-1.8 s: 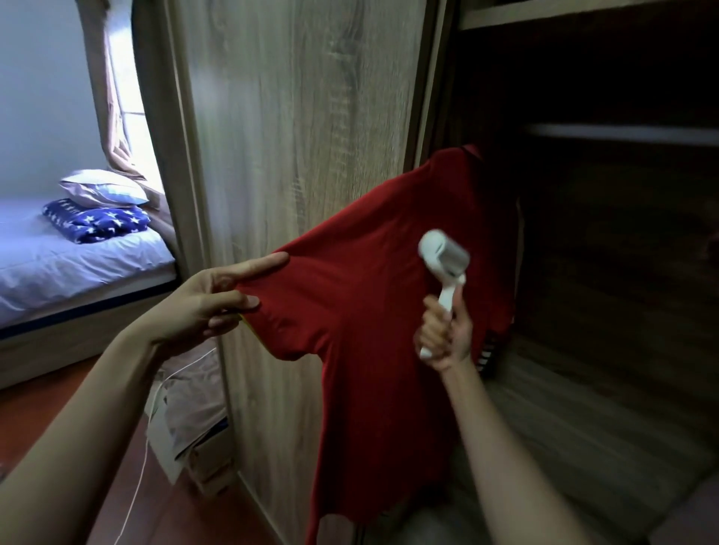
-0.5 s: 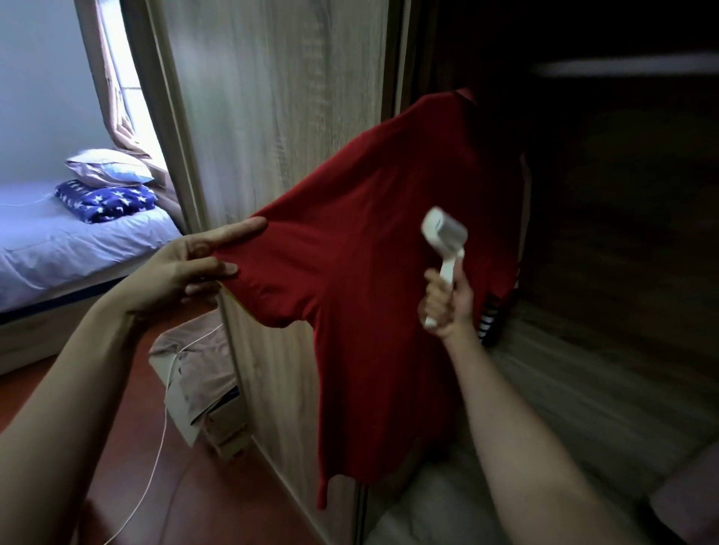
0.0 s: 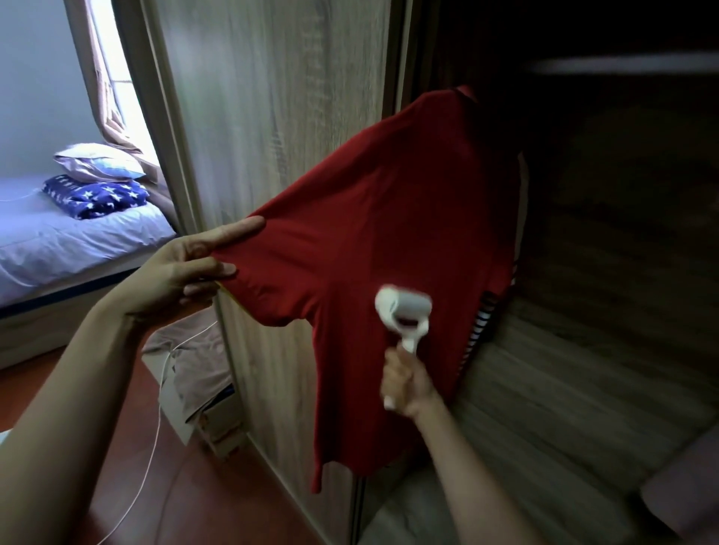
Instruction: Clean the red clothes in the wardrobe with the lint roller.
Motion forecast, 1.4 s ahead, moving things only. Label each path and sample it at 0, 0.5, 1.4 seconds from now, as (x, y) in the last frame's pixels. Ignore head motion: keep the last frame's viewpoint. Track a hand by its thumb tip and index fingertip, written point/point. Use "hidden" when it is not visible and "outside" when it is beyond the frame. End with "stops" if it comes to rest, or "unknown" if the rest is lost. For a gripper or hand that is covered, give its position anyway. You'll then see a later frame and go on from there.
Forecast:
white lint roller: (416, 285) (383, 329) (329, 283)

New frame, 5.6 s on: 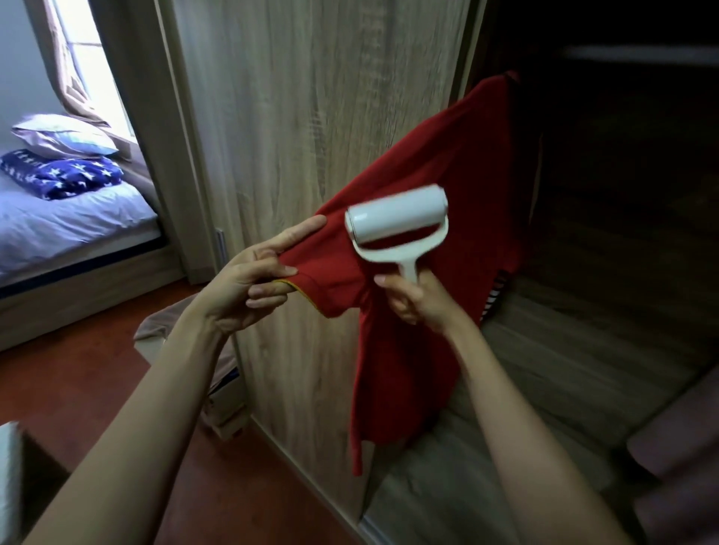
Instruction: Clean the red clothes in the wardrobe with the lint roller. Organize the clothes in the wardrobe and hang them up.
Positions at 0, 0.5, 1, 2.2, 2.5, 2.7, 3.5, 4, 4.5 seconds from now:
red polo shirt: hidden (440, 209) (475, 265) outside stops
white lint roller: (399, 229) (441, 264) (529, 330) hidden hidden hidden hidden hidden hidden
right hand: (374, 281)/(407, 301) (411, 307)/(442, 331) (490, 358)/(517, 391) unknown

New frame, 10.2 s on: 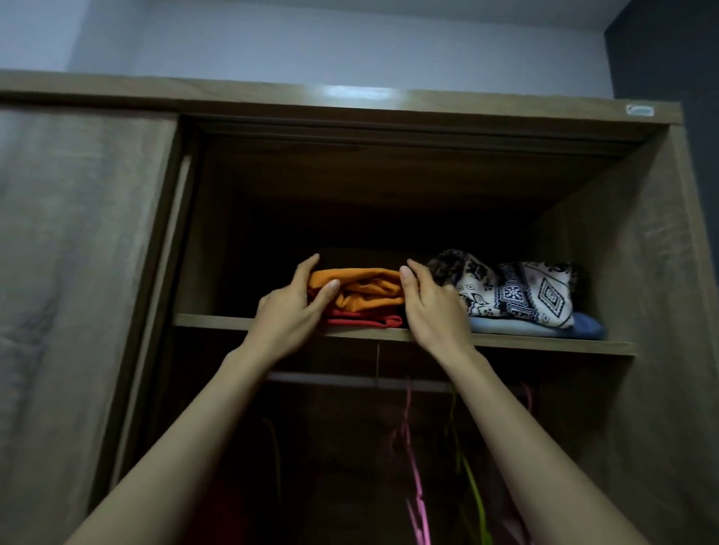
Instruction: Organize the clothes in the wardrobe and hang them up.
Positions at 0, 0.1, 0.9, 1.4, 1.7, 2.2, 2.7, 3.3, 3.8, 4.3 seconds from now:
orange shirt: (362, 289) (358, 290) (351, 250) (350, 288) (353, 295) (356, 277) outside outside outside outside
left hand: (335, 283)/(318, 252) (345, 291)/(331, 255) (332, 248)/(344, 220) (343, 290)/(355, 279) (355, 280)/(355, 264) (354, 309)/(348, 229) outside/(226, 544) outside outside outside
right hand: (407, 271)/(410, 259) (402, 270)/(401, 259) (389, 247)/(385, 220) (401, 284)/(384, 281) (381, 292)/(393, 291) (393, 291)/(411, 255) outside outside outside outside

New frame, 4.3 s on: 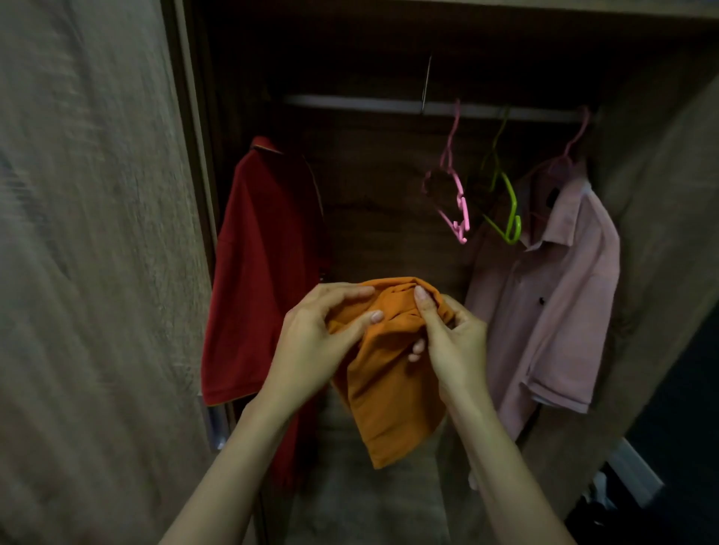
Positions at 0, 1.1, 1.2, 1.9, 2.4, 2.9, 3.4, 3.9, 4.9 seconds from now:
orange shirt: (391, 365) (382, 337) (382, 340) (380, 362) (381, 367) (367, 383) (417, 391) (397, 376) (394, 389)
left hand: (380, 318)/(376, 294) (344, 261)/(350, 283) (345, 254)/(350, 281) (364, 242)/(382, 257) (353, 240)/(354, 263) (376, 276)/(387, 279) (392, 270)/(392, 261) (359, 252)/(362, 265) (411, 222)/(405, 238)
right hand: (421, 290)/(410, 308) (444, 281)/(423, 309) (438, 283)/(418, 305) (402, 296)/(393, 297) (419, 271)/(429, 259) (416, 251)/(399, 224) (412, 230)/(412, 253) (440, 242)/(441, 245) (436, 251)/(435, 280)

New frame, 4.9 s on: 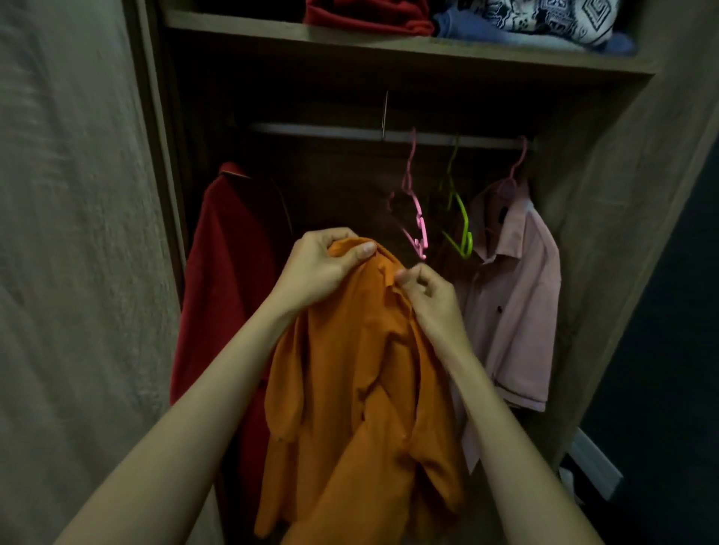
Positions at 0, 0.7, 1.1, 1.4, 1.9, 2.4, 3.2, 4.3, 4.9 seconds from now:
orange shirt: (365, 399) (327, 384) (375, 405) (362, 406) (424, 415) (429, 408) (331, 381) (321, 419) (390, 395)
pink plastic hanger: (412, 210) (412, 210) (412, 210) (412, 210) (412, 210) (412, 210) (409, 195) (425, 379) (500, 380)
left hand: (374, 241)/(370, 256) (306, 208)/(304, 229) (348, 260)/(330, 255) (322, 299)/(336, 243) (399, 347)/(377, 324) (409, 346)/(408, 330) (325, 275)/(341, 234) (305, 304)/(326, 269) (421, 282)/(394, 263)
right hand: (398, 267)/(398, 294) (408, 318)/(398, 325) (437, 256)/(431, 291) (442, 249)/(435, 288) (410, 248)/(423, 288) (440, 246)/(440, 286) (406, 218)/(432, 208) (419, 354)/(400, 363) (453, 304)/(443, 340)

